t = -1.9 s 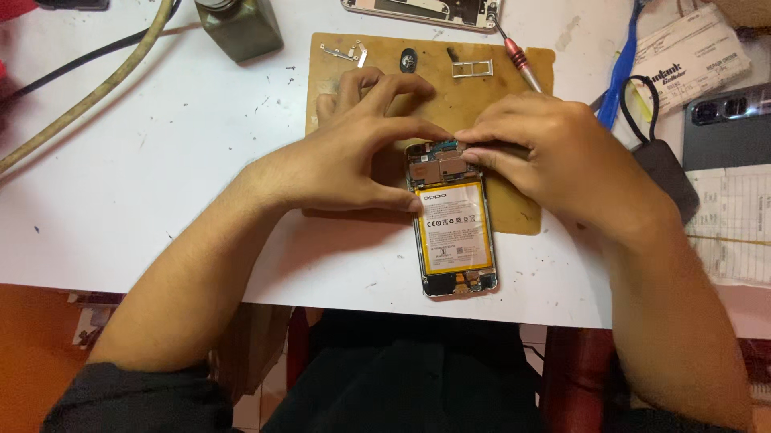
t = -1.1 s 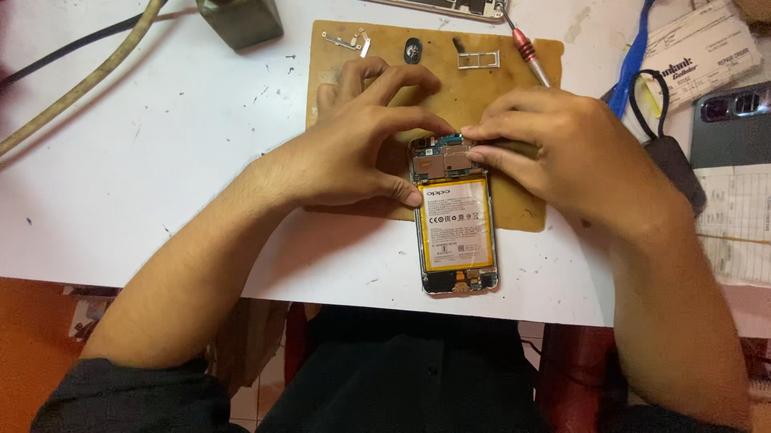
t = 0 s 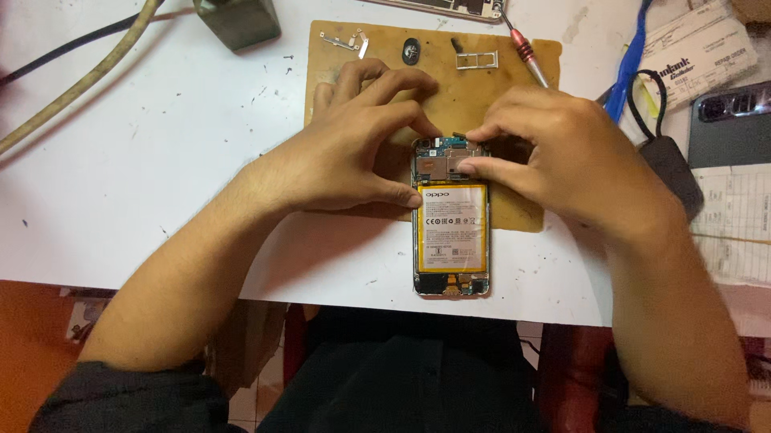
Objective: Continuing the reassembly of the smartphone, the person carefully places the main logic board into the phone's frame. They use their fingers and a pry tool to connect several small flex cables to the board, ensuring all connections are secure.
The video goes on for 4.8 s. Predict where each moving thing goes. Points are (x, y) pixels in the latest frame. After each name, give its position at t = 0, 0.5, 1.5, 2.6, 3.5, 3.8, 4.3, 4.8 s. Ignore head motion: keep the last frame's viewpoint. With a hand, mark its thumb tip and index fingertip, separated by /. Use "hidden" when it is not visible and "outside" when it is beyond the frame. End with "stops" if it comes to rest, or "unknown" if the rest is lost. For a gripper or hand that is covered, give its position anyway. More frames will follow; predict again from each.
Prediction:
opened Oppo smartphone: (452, 218) (452, 217) (452, 217) (453, 178) (435, 207) (434, 210) (433, 217) (421, 228)
blue logic board with metal shields: (449, 161) (451, 160) (453, 161) (508, 133) (499, 173) (501, 180) (500, 186) (490, 197)
left hand: (414, 205)/(434, 145) (413, 208)/(388, 167) (419, 205)/(400, 192) (452, 160)/(456, 152) (444, 143)/(442, 168) (446, 153)/(434, 174) (448, 158)/(439, 178) (439, 177)/(416, 185)
right hand: (462, 172)/(473, 142) (461, 168)/(477, 139) (460, 168)/(466, 134) (499, 134)/(501, 87) (488, 152)/(472, 157) (490, 160)/(480, 163) (487, 167)/(480, 173) (469, 170)/(476, 187)

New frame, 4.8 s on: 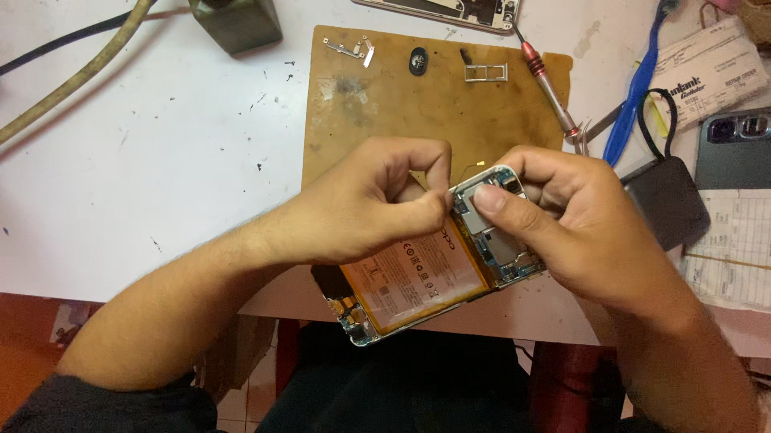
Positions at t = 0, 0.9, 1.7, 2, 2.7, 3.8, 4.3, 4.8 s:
opened Oppo smartphone: (429, 255) (440, 212) (453, 204) (473, 203) (472, 211) (463, 207) (471, 209) (470, 223)
blue logic board with metal shields: (501, 224) (495, 149) (505, 149) (521, 150) (522, 151) (517, 161) (520, 164) (524, 177)
left hand: (449, 204)/(426, 213) (434, 123)/(472, 104) (435, 142)/(477, 136) (442, 161)/(481, 144) (445, 157)/(486, 149) (453, 158)/(487, 150) (454, 167)/(490, 150) (461, 178)/(495, 161)
right hand: (479, 195)/(486, 212) (478, 184)/(525, 97) (504, 162)/(536, 127) (527, 153)/(554, 118) (534, 156)/(553, 120) (504, 148)/(547, 147) (512, 145)/(555, 148) (506, 154)/(553, 157)

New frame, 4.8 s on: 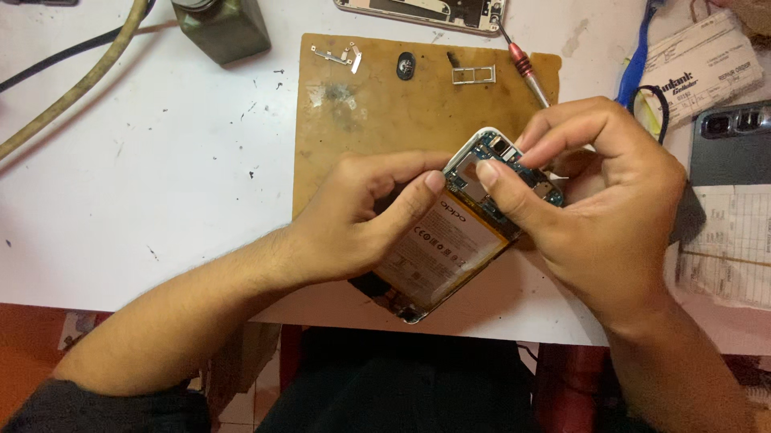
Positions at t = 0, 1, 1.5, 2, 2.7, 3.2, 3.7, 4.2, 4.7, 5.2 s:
opened Oppo smartphone: (453, 227) (437, 252) (425, 251) (439, 243) (425, 241) (448, 237) (438, 249) (447, 251) (430, 238) (432, 239)
blue logic board with metal shields: (506, 180) (488, 214) (475, 212) (470, 200) (448, 193) (461, 183) (454, 188) (460, 192) (442, 163) (442, 163)
left hand: (441, 183)/(477, 165) (454, 197)/(455, 211) (451, 197)/(434, 212) (441, 195)/(410, 201) (441, 182)/(412, 203) (432, 177)/(399, 188) (448, 184)/(423, 194) (453, 193)/(420, 195) (435, 164)/(414, 160) (438, 165)/(409, 165)
right hand: (487, 158)/(533, 160) (466, 196)/(485, 140) (458, 203)/(458, 150) (460, 202)/(481, 139) (457, 188)/(446, 151) (463, 190)/(502, 109) (461, 198)/(480, 129) (484, 193)/(522, 137) (526, 165)/(474, 105) (498, 165)/(466, 119)

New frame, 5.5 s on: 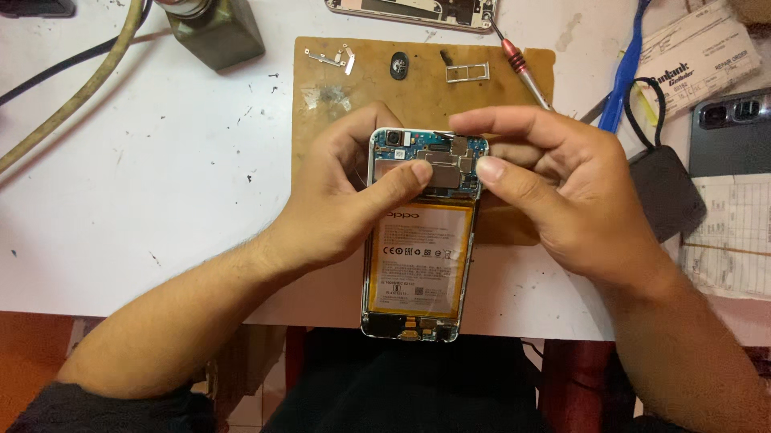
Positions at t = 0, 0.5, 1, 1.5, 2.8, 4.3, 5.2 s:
opened Oppo smartphone: (422, 236) (423, 236) (422, 236) (409, 212) (401, 222) (402, 201) (402, 196)
blue logic board with metal shields: (429, 164) (425, 164) (429, 166) (422, 154) (422, 163) (411, 155) (414, 151)
left hand: (425, 164)/(394, 168) (423, 164)/(388, 169) (430, 167)/(405, 170) (428, 158)/(413, 159) (420, 167)/(388, 119) (434, 225)/(417, 147) (434, 206)/(422, 150)
right hand: (482, 164)/(454, 124) (478, 163)/(452, 123) (485, 143)/(457, 135) (451, 148)/(447, 135) (435, 163)/(440, 110) (443, 163)/(426, 143) (449, 158)/(436, 143)

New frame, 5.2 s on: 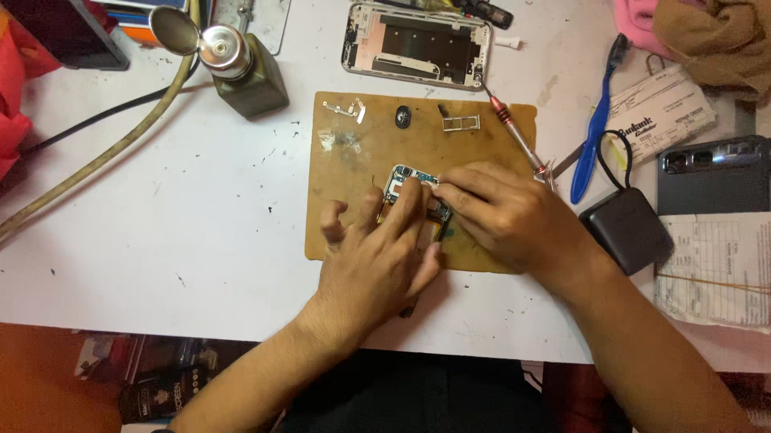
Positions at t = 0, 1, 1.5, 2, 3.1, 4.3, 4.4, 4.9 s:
left hand: (435, 240)/(425, 192) (448, 251)/(426, 197) (453, 254)/(432, 190) (446, 248)/(443, 209) (445, 249)/(446, 205) (448, 246)/(452, 200) stops
right hand: (447, 199)/(437, 187) (463, 205)/(439, 189) (459, 204)/(453, 197) (452, 196)/(451, 192) (453, 196)/(456, 198) (455, 199)/(459, 193) (453, 197)/(459, 193) (466, 195)/(462, 195)

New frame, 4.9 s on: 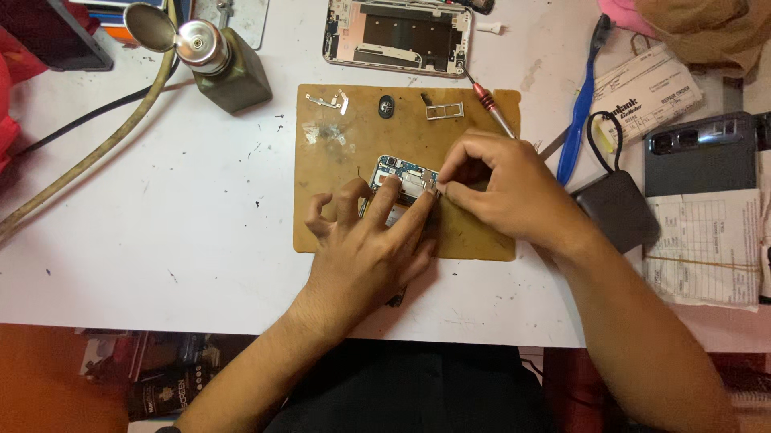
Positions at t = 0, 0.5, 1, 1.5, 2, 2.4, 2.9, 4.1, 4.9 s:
opened Oppo smartphone: (393, 224) (390, 221) (390, 224) (390, 224) (391, 225) (393, 226) (399, 232) (410, 248) (406, 250)
blue logic board with metal shields: (406, 182) (405, 180) (404, 183) (404, 183) (403, 184) (405, 183) (421, 197) (433, 206) (404, 197)
left hand: (429, 229)/(431, 190) (426, 231)/(430, 191) (428, 235)/(425, 196) (428, 229)/(430, 193) (424, 235)/(415, 204) (424, 242)/(369, 177) (420, 246)/(379, 188) (395, 224)/(392, 227) (378, 226)/(385, 209)
right hand: (448, 183)/(444, 183) (442, 186)/(441, 186) (439, 187)/(436, 185) (444, 188)/(437, 189) (437, 179)/(427, 168) (411, 190)/(415, 168) (406, 195)/(417, 175) (414, 208)/(414, 185) (413, 203)/(404, 152)

